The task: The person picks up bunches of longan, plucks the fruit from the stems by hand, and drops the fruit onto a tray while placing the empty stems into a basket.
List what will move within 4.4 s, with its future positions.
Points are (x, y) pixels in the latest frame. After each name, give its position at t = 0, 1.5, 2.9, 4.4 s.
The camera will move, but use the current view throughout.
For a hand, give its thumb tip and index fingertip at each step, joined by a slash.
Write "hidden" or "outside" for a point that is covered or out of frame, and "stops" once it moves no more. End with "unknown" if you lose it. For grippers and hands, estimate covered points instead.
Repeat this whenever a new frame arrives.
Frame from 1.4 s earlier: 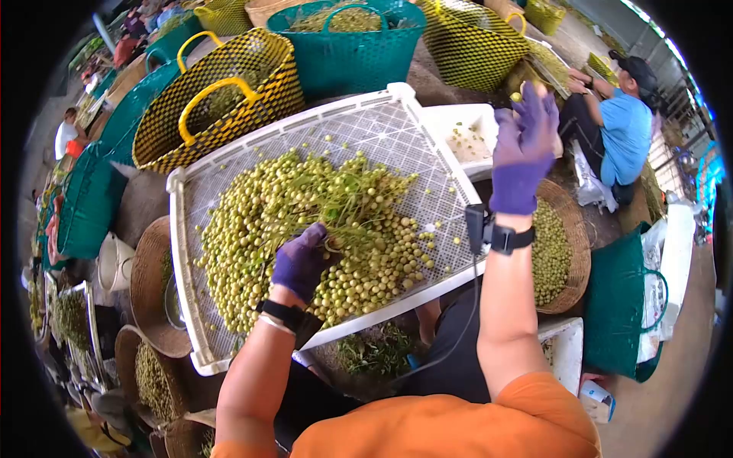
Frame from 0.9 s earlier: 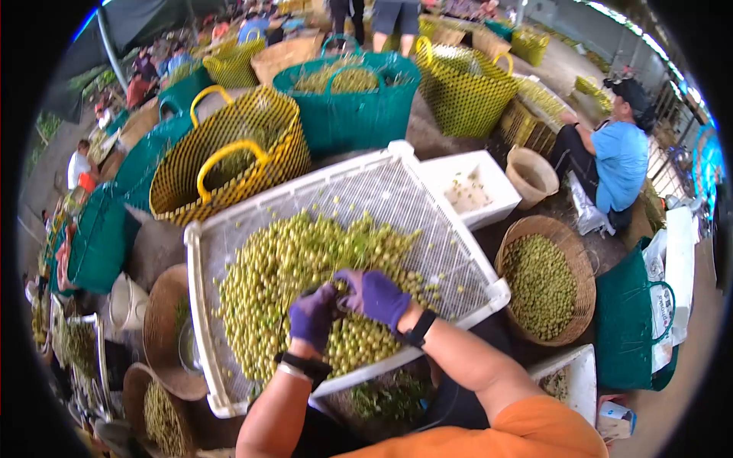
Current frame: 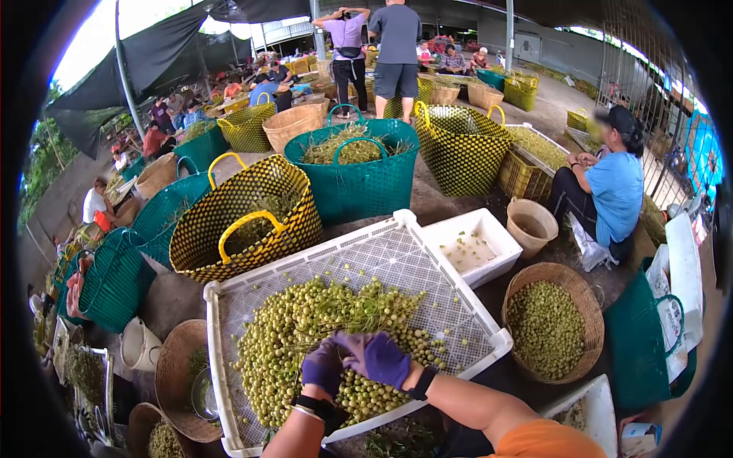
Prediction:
left hand: (345, 352)/(344, 350) (336, 340)/(341, 345) (355, 347)/(352, 346) (326, 339)/(329, 346)
right hand: (348, 361)/(341, 335) (356, 338)/(354, 309) (375, 356)/(370, 343) (381, 346)/(390, 344)

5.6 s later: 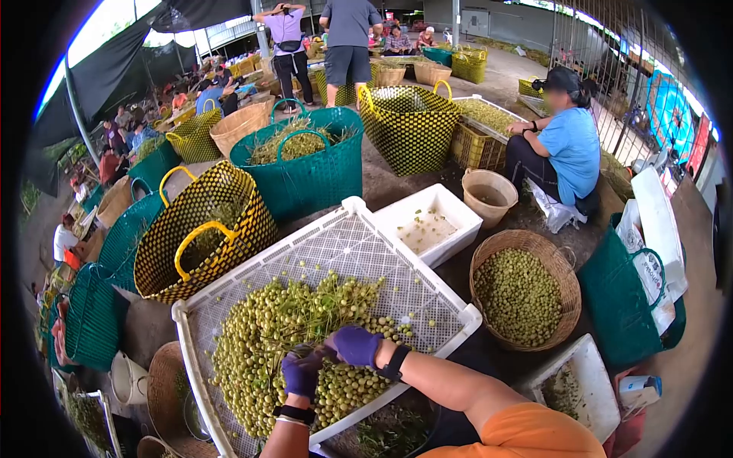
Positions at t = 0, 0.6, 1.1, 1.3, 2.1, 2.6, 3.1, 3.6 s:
bunch of longan stems: (314, 341) (306, 339) (314, 339) (318, 337) (300, 345) (308, 332) (295, 342) (301, 339)
left hand: (317, 348)/(321, 351) (298, 344)/(300, 345) (302, 347)/(305, 350) (297, 341)/(310, 351) (275, 337)/(286, 345) (295, 341)/(302, 347) (273, 338)/(288, 346) (310, 347)/(314, 344)
right hand: (335, 354)/(336, 350) (341, 343)/(339, 340) (326, 363)/(330, 347) (329, 354)/(328, 344) (328, 352)/(325, 345) (340, 349)/(320, 329) (352, 335)/(345, 324) (330, 349)/(319, 340)

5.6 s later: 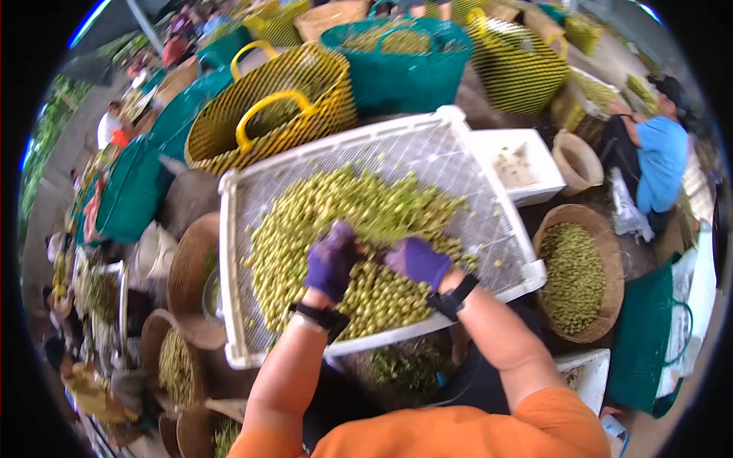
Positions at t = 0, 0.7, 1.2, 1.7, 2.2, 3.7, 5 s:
bunch of longan stems: (366, 231) (360, 230) (357, 231) (359, 240) (352, 253) (367, 226) (375, 238)
left hand: (348, 232)/(351, 238) (313, 220)/(329, 233) (336, 226)/(336, 234) (330, 227)/(332, 240) (313, 219)/(321, 244) (363, 244)/(356, 225) (364, 251)/(359, 241)
right hand: (382, 261)/(382, 260) (400, 248)/(399, 243) (377, 252)/(378, 216) (408, 248)/(407, 233) (380, 271)/(367, 256) (415, 214)/(415, 207) (380, 260)/(383, 255)

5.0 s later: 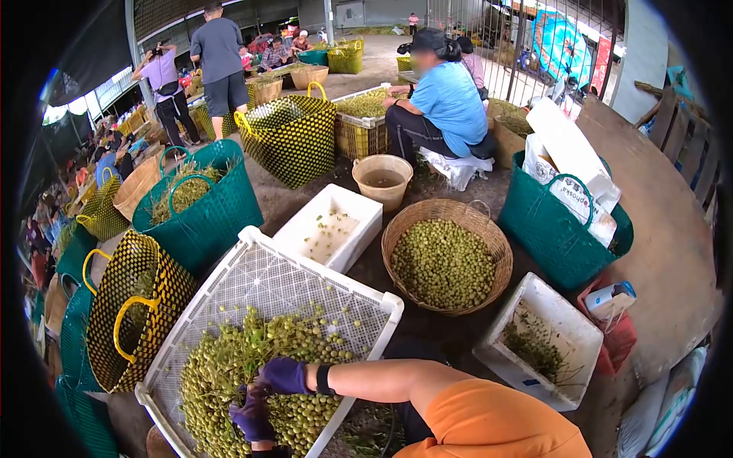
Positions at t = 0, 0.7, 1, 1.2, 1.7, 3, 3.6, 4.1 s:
bunch of longan stems: (252, 378) (237, 380) (238, 379) (234, 382) (247, 382) (251, 379) (227, 386) (228, 387)
left hand: (254, 391)/(248, 385) (231, 389)/(234, 390) (241, 392)/(243, 393) (246, 392)/(245, 391) (249, 395)/(248, 392) (243, 386)/(247, 389) (236, 391)/(244, 394) (234, 386)/(246, 392)
right hand: (264, 392)/(265, 386) (268, 382)/(267, 380) (286, 381)/(266, 370) (269, 383)/(250, 372) (276, 388)/(275, 379) (271, 388)/(264, 385) (260, 391)/(244, 375) (272, 380)/(264, 375)

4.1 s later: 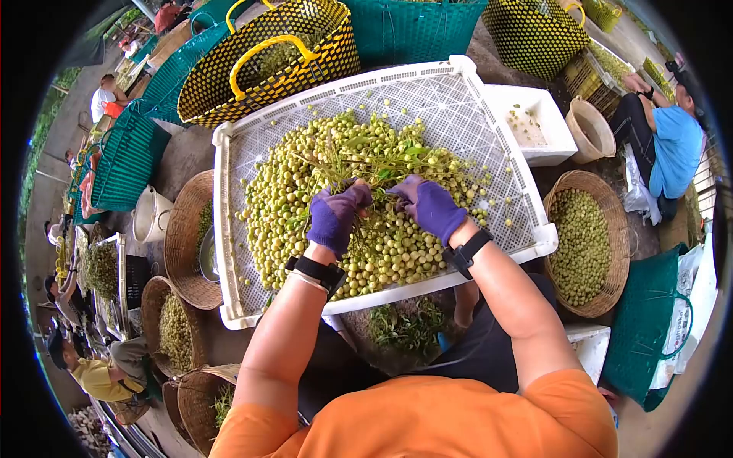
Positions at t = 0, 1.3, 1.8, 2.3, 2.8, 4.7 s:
left hand: (363, 183)/(369, 198) (362, 184)/(366, 197) (319, 174)/(332, 184) (366, 198)/(374, 198) (308, 167)/(317, 179) (369, 185)/(373, 176)
right hand: (399, 205)/(396, 194) (414, 208)/(416, 201) (435, 191)/(439, 182) (386, 205)/(379, 206) (435, 201)/(437, 194) (373, 198)/(365, 184)

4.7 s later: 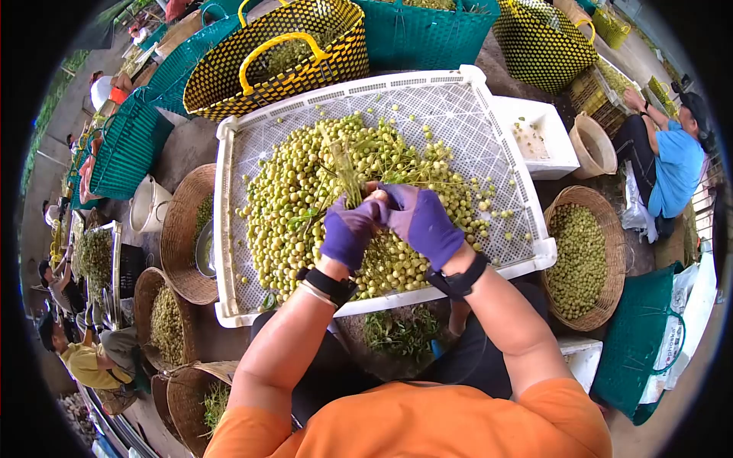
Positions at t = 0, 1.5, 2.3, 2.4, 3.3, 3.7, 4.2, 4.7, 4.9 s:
left hand: (377, 191)/(382, 182) (355, 182)/(359, 185) (368, 185)/(372, 194) (372, 188)/(374, 195) (364, 188)/(365, 203) (362, 190)/(367, 201) (370, 191)/(375, 200) (378, 194)/(381, 209) (363, 184)/(367, 198)
right hand: (380, 204)/(372, 189) (418, 183)/(413, 170) (395, 210)/(392, 195) (394, 209)/(394, 194) (426, 220)/(412, 200) (426, 209)/(426, 201) (435, 201)/(429, 163) (412, 213)/(409, 202) (414, 214)/(409, 205)

